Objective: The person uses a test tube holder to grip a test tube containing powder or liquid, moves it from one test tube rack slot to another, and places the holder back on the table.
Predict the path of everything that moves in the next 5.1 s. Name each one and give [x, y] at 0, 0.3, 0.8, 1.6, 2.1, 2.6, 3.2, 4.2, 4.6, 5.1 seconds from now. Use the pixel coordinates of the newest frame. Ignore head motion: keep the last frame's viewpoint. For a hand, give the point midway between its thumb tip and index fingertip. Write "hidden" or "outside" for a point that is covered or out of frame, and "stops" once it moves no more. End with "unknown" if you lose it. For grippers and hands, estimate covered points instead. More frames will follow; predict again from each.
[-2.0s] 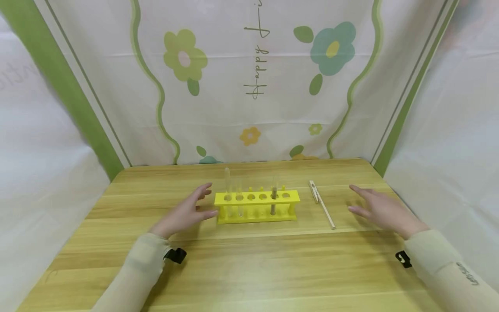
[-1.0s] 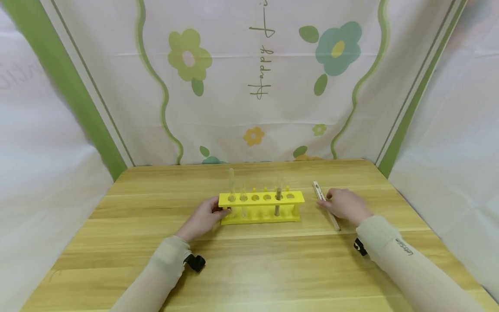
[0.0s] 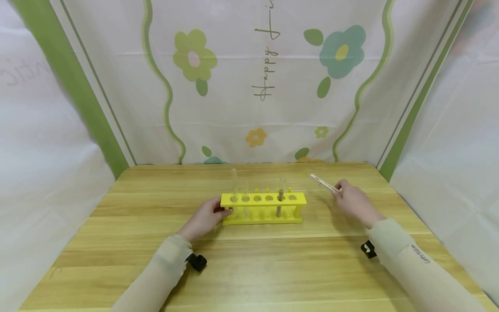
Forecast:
wooden test tube holder: [334, 189] [333, 182] [329, 182] [311, 179] [306, 177] [304, 179] [302, 184] [299, 195] stops
right hand: [336, 192] [334, 185] [332, 190] [314, 187] [308, 182] [306, 184] [304, 190] [301, 199] stops

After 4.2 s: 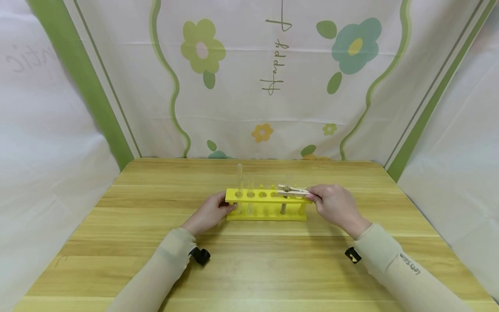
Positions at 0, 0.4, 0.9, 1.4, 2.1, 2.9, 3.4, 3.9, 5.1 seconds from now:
wooden test tube holder: [306, 192] [305, 193] [305, 193] [307, 189] [313, 177] [314, 168] [309, 167] [303, 171] [298, 180]
test tube with brown powder: [286, 193] [286, 193] [286, 193] [287, 188] [292, 179] [291, 169] [286, 168] [281, 173] [278, 179]
right hand: [307, 196] [305, 197] [304, 196] [307, 191] [313, 181] [314, 171] [309, 170] [303, 175] [297, 182]

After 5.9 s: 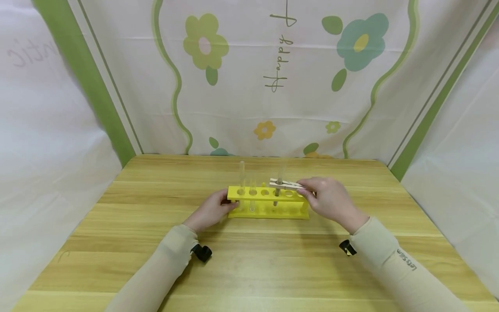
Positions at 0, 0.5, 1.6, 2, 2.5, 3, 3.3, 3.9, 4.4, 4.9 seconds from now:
wooden test tube holder: [299, 186] [296, 190] [296, 192] [295, 192] [295, 192] [296, 191] [296, 189] [298, 185] [302, 178] [308, 170]
right hand: [298, 190] [297, 194] [296, 196] [296, 196] [296, 196] [296, 194] [298, 192] [299, 188] [303, 180] [309, 172]

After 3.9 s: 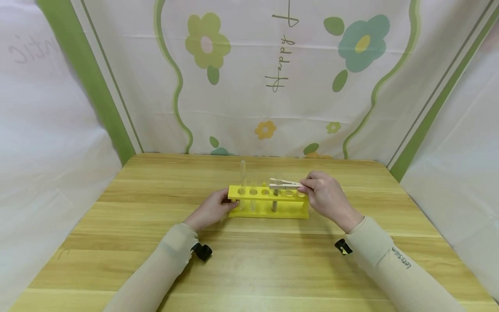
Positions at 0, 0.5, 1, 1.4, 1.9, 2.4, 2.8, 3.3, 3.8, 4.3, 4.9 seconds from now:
wooden test tube holder: [299, 185] [303, 177] [308, 170] [318, 161] [333, 158] [346, 160] [356, 167] [368, 178] [374, 193] [371, 201] hidden
right hand: [299, 188] [303, 180] [310, 172] [319, 164] [333, 162] [346, 163] [356, 170] [368, 182] [374, 196] [374, 206] unknown

